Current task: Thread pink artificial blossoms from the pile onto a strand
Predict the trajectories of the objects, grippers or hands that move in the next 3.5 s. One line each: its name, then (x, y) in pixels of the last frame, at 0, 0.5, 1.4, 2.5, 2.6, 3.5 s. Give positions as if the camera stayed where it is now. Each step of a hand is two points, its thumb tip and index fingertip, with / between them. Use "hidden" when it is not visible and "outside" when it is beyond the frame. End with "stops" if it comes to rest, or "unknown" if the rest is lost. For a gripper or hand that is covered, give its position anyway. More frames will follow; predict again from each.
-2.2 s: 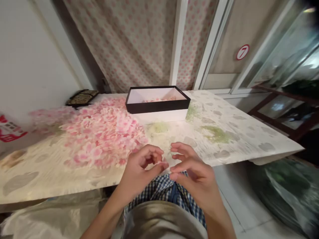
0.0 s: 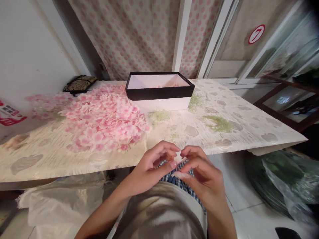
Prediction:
pink artificial blossom: (178, 159) (180, 161) (195, 161) (205, 157) (206, 157) (197, 155)
thin green plastic stem: hidden hidden hidden (160, 98) (159, 96) (153, 91)
left hand: (177, 162)/(180, 154) (176, 162)/(180, 152) (162, 137)/(165, 138) (158, 94)/(159, 99) (158, 92)/(159, 96) (155, 86)/(159, 89)
right hand: (178, 172)/(182, 176) (177, 169)/(181, 173) (193, 162)/(196, 164) (201, 157)/(205, 159) (201, 157)/(204, 159) (195, 154)/(196, 156)

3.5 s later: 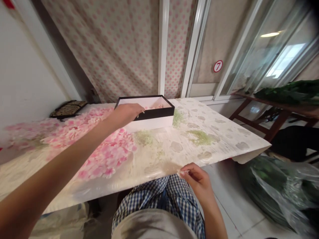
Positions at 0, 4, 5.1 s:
pink artificial blossom: (181, 173) (153, 188) (158, 152)
thin green plastic stem: (139, 116) (147, 166) (152, 155)
left hand: (141, 112)/(145, 114) (148, 167)/(148, 178) (149, 159)/(154, 155)
right hand: (180, 172)/(181, 174) (176, 149)/(177, 141) (174, 153)/(171, 152)

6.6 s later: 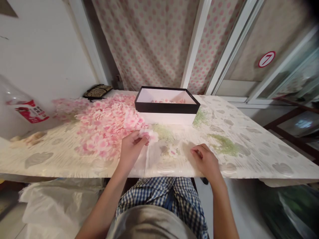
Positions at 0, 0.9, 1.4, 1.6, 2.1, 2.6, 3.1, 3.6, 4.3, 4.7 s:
pink artificial blossom: (149, 135) (156, 143) (160, 149) (168, 155) (177, 168) (182, 173) (182, 175) (195, 177) (186, 187) (178, 188)
left hand: (148, 136)/(145, 141) (161, 147)/(156, 148) (164, 151)/(160, 145) (167, 154)/(165, 147) (179, 168)/(179, 159) (185, 172)/(185, 165) (187, 178)/(187, 170) (158, 144)/(158, 144) (167, 161)/(172, 146) (182, 193)/(197, 162)
right hand: (193, 151)/(191, 153) (199, 152)/(196, 154) (203, 151)/(201, 153) (201, 161)/(200, 157) (191, 182)/(190, 184) (186, 183)/(189, 186) (188, 179)/(191, 174) (192, 174)/(192, 175) (185, 185)/(185, 186) (186, 189)/(178, 188)

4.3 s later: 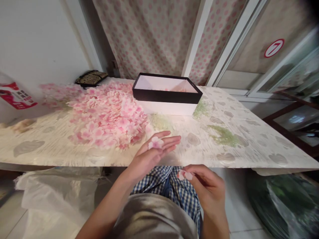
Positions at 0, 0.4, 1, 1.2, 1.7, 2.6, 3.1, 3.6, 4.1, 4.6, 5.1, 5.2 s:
pink artificial blossom: (173, 142) (173, 142) (173, 142) (173, 142) (173, 142) (173, 142) (167, 139) (178, 159) (179, 177) (188, 185) (195, 176) (194, 176)
thin green plastic stem: hidden hidden hidden hidden hidden hidden (160, 135) (170, 148) (173, 162) (181, 170) (185, 170) (185, 172)
pink artificial blossom: (185, 175) (178, 176) (178, 176) (178, 178) (182, 187) (200, 173) (194, 171) (200, 178) (198, 196) (206, 198) (211, 181) (209, 178)
left hand: (167, 149)/(172, 135) (181, 181)/(198, 151) (172, 197)/(202, 153) (174, 200)/(204, 156) (177, 195)/(213, 172) (164, 142)/(166, 139) (160, 135)/(163, 135) (172, 147)/(175, 140) (182, 158)/(184, 150) (187, 169)/(187, 159) (184, 174)/(185, 174) (184, 173)/(186, 174)
right hand: (184, 174)/(184, 174) (185, 177)/(178, 176) (183, 177)/(179, 176) (185, 177)/(183, 177) (182, 176)/(178, 172) (200, 174)/(201, 173) (193, 172)/(193, 172) (200, 176)/(200, 178) (198, 197)/(197, 197) (207, 199)/(206, 198) (212, 185)/(212, 179) (211, 181)/(209, 177)

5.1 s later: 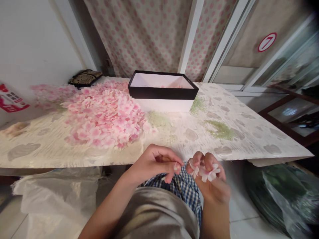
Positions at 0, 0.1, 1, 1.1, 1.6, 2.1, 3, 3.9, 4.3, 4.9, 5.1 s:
pink artificial blossom: (193, 169) (192, 169) (192, 167) (192, 167) (185, 171) (177, 181) hidden (176, 218) hidden hidden hidden
thin green plastic stem: (183, 164) (183, 166) (184, 156) (183, 157) (177, 159) (185, 167) (189, 188) (195, 200) (193, 199) (194, 194) (188, 183)
pink artificial blossom: (209, 173) (207, 170) (202, 167) (201, 166) (194, 168) (202, 180) (198, 194) (203, 202) (201, 203) (199, 199) (198, 189)
left hand: (183, 168)/(183, 168) (182, 167)/(184, 167) (178, 156)/(184, 147) (176, 157)/(189, 149) (183, 166)/(188, 165) (184, 172)/(187, 179) (190, 195)/(175, 199) (198, 210)/(191, 218) (189, 198)/(188, 208) (187, 190)/(187, 201) (186, 190)/(190, 186)
right hand: (209, 177)/(209, 171) (209, 173)/(206, 169) (202, 167)/(200, 165) (201, 166)/(199, 164) (196, 168)/(194, 168) (203, 181)/(202, 182) (196, 192)/(195, 197) (202, 197)/(204, 202) (200, 202)/(200, 205) (197, 193)/(193, 199) (197, 189)/(196, 195)

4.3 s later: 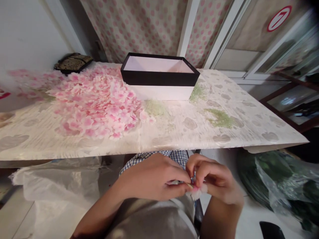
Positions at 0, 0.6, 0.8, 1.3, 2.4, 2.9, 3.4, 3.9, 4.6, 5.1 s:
pink artificial blossom: hidden hidden hidden hidden (169, 143) (159, 128) (155, 122) stops
thin green plastic stem: (190, 186) (191, 182) (186, 171) (184, 162) (178, 134) (168, 129) stops
pink artificial blossom: (197, 190) (195, 186) (195, 177) (191, 180) (179, 144) (169, 136) (160, 128) stops
left hand: (185, 185)/(185, 195) (184, 178)/(183, 189) (183, 178)/(187, 174) (184, 159)/(192, 152) (171, 135)/(175, 135) (155, 129)/(160, 129) (121, 117)/(121, 104) (118, 117)/(122, 106) (122, 122)/(126, 107) (130, 125)/(133, 112)
right hand: (196, 190)/(197, 192) (194, 180)/(190, 187) (195, 176)/(193, 183) (191, 178)/(189, 185) (186, 137)/(182, 139) (187, 139)/(184, 140) (188, 140)/(184, 141) (191, 137)/(189, 137) (192, 137)/(191, 134) (192, 137)/(192, 135)

